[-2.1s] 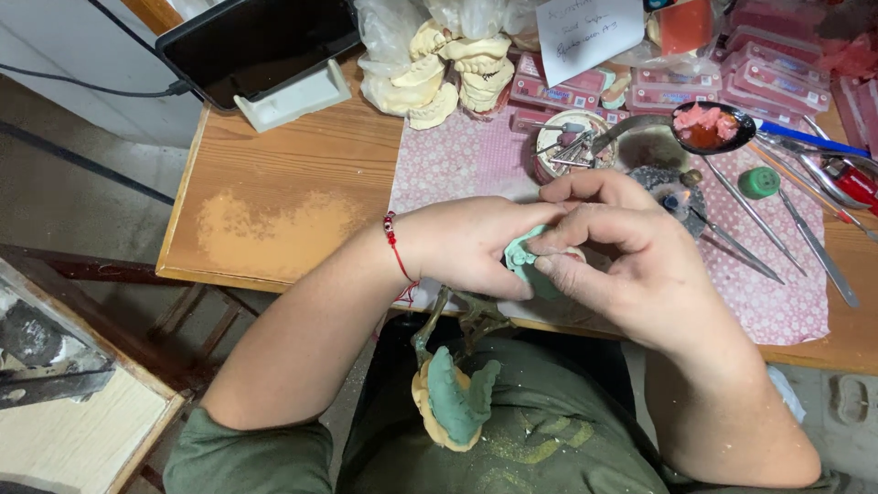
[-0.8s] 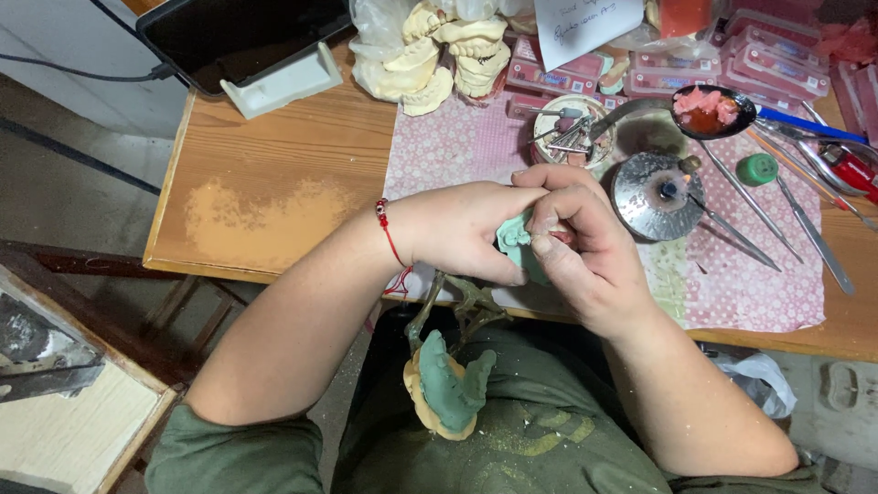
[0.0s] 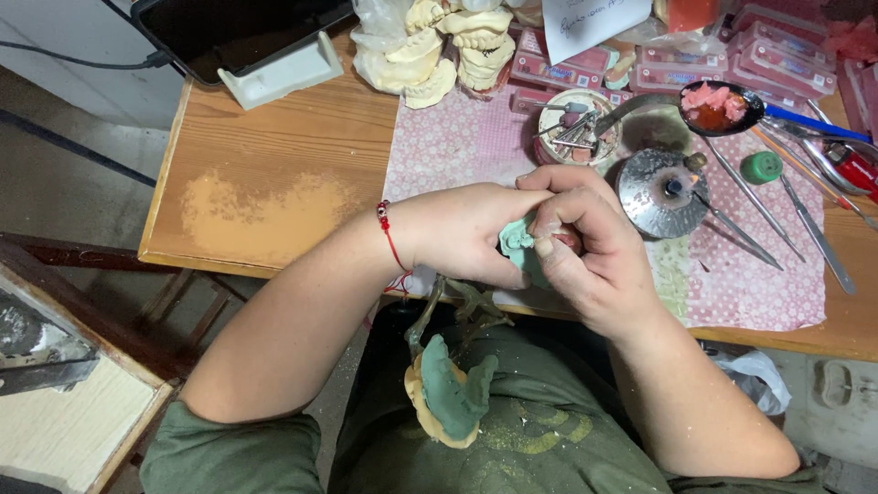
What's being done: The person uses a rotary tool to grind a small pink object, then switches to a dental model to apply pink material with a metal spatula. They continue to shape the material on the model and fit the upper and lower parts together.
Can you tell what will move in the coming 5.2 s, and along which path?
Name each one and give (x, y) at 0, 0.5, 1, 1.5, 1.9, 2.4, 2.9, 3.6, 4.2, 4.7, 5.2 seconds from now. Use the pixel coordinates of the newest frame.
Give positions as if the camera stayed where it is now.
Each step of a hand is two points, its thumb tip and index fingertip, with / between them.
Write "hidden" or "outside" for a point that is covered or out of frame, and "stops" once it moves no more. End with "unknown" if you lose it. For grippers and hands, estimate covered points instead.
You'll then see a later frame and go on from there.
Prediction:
dental articulator with green casts and pink wax denture: (475, 313) (472, 311) (489, 292) (533, 239) (555, 268) (551, 268) (542, 256) (536, 238) (542, 241) (538, 243) (534, 242)
small artificial tooth: (531, 240) hidden hidden hidden hidden hidden hidden hidden (521, 218) (518, 218) (510, 219)
left hand: (529, 280)/(557, 247) (521, 278)/(557, 245) (531, 267)/(568, 217) (561, 218)/(567, 132) (559, 208)/(620, 220) (556, 215)/(612, 221) (525, 214)/(586, 188) (470, 222)/(491, 183) (522, 223)/(509, 219) (520, 226)/(508, 211) (507, 222)/(501, 208)
right hand: (542, 238)/(538, 236) (542, 239)/(536, 232) (603, 254)/(628, 178) (509, 332)/(648, 205) (545, 349)/(592, 182) (536, 344)/(570, 209) (526, 331)/(630, 178) (551, 222)/(565, 140) (549, 202)/(558, 147) (548, 203)/(558, 148) (547, 204)/(564, 137)

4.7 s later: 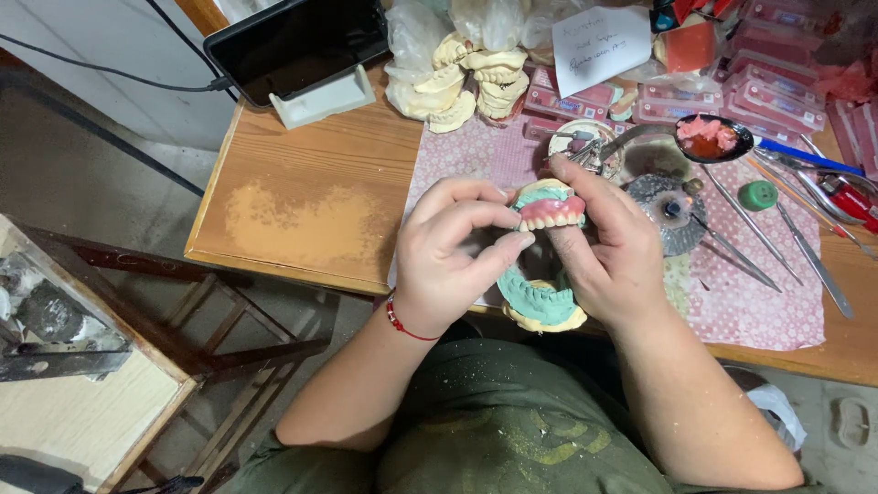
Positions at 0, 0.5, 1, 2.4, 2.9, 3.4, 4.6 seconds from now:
dental articulator with green casts and pink wax denture: (545, 258) (541, 256) (536, 217) (536, 217) (536, 217) hidden hidden
dark rotary handpiece with pink grinding tip: (30, 475) (30, 475) (30, 475) (30, 475) (30, 475) (13, 454) (152, 445)
left hand: (526, 233)/(516, 220) (515, 229)/(509, 216) (546, 388)/(554, 360) outside outside (75, 425)/(85, 423) outside
right hand: (552, 216)/(561, 168) (552, 217)/(567, 158) (558, 396)/(533, 317) outside unknown

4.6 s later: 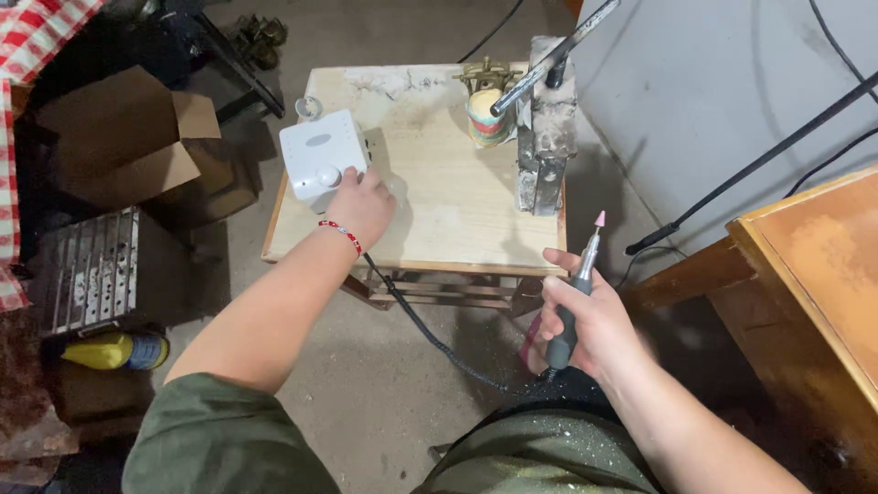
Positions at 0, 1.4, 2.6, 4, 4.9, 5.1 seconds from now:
small artificial tooth: hidden hidden (529, 309) (543, 336) stops
dark rotary handpiece with pink grinding tip: (573, 299) (582, 321) (568, 306) (573, 336) stops
left hand: (381, 204)/(382, 206) (541, 309)/(549, 305) (534, 314)/(525, 311) (554, 343)/(538, 336) stops
right hand: (546, 285)/(545, 252) (545, 305)/(543, 313) (556, 304)/(540, 302) (539, 349)/(556, 335) stops

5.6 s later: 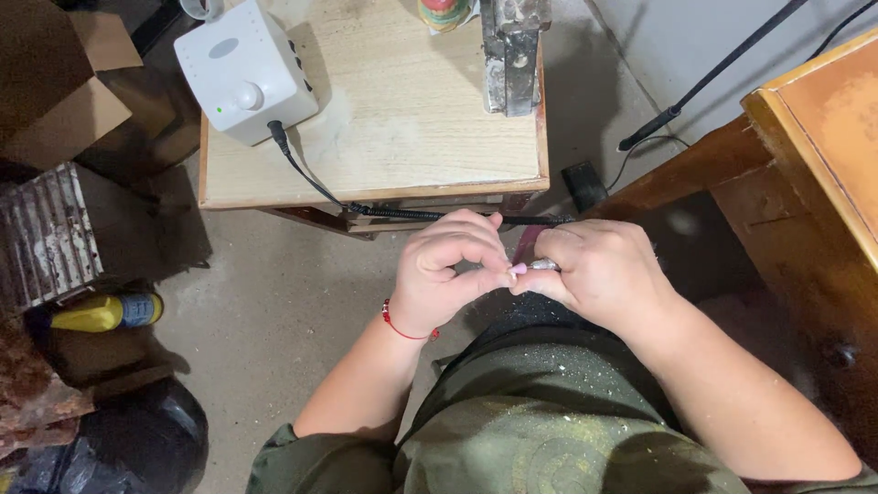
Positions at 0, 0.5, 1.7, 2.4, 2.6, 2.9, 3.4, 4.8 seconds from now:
dark rotary handpiece with pink grinding tip: (549, 263) (551, 266) (552, 267) (555, 267) (553, 268) (554, 270) (553, 271) (573, 256)
right hand: (505, 286)/(543, 264) (510, 288)/(544, 264) (511, 296)/(541, 264) (516, 293)/(550, 262) (513, 291)/(549, 263) (515, 295)/(551, 265) (510, 298)/(539, 269) (529, 271)/(530, 273)

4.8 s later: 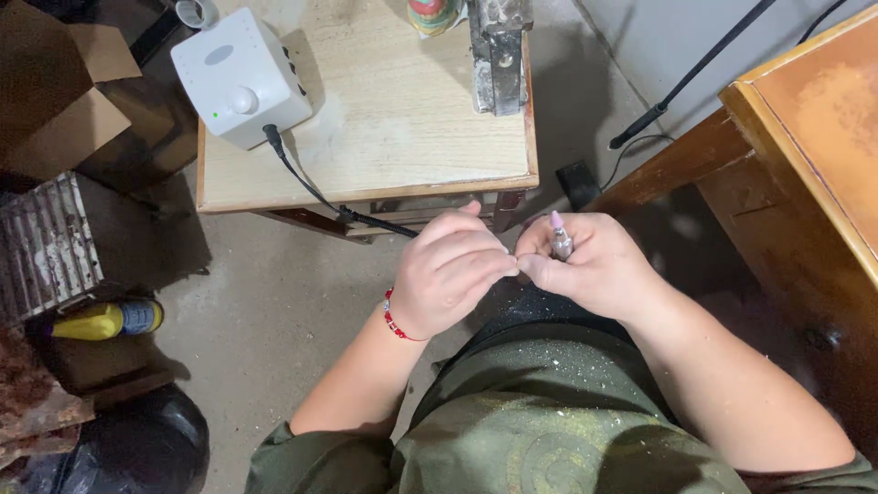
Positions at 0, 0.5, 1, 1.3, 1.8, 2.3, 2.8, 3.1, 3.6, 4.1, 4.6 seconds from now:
small artificial tooth: (516, 262) (515, 265) (520, 252) (511, 247) (507, 247) (513, 280) (522, 292) stops
dark rotary handpiece with pink grinding tip: (562, 247) (565, 255) (577, 257) (573, 280) (568, 298) (564, 277) stops
left hand: (511, 264)/(512, 266) (512, 263)/(510, 264) (518, 253)/(521, 252) (511, 252)/(496, 244) (516, 256)/(491, 245) (522, 281)/(490, 285) (528, 292)/(492, 292) (529, 291)/(492, 286) (526, 287)/(491, 283) (525, 283)/(491, 281) (528, 293)/(486, 289)
right hand: (520, 263)/(522, 265) (518, 268)/(521, 264) (522, 252)/(519, 250) (520, 255)/(512, 246) (529, 257)/(514, 242) (514, 301)/(537, 275) (515, 310)/(551, 277) stops

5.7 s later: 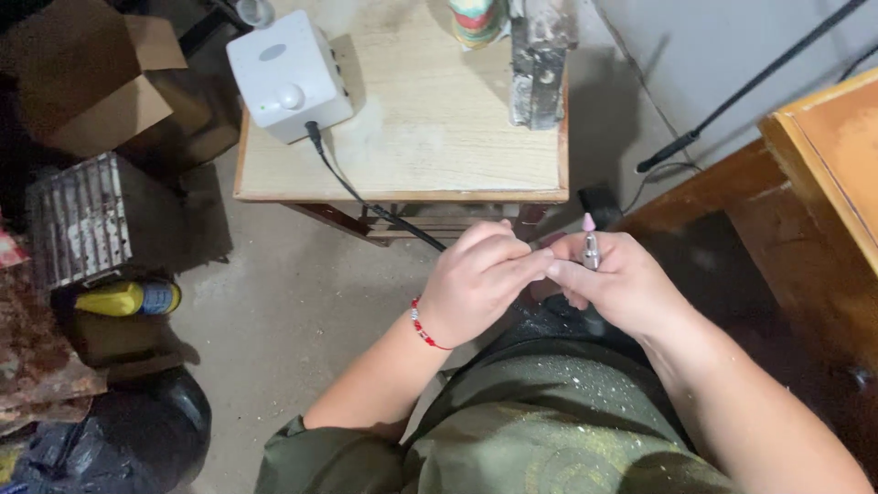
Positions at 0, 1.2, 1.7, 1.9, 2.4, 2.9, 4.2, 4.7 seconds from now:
dark rotary handpiece with pink grinding tip: (590, 258) (473, 189) (393, 129) (394, 125) (433, 138) (433, 138) hidden hidden
left hand: (543, 262)/(554, 256) (345, 105)/(359, 93) (357, 99)/(354, 92) (499, 217)/(504, 211) (757, 390)/(764, 392) outside outside outside
right hand: (549, 268)/(553, 281) (431, 155)/(448, 137) (381, 138)/(384, 121) (399, 164)/(385, 141) outside outside outside outside

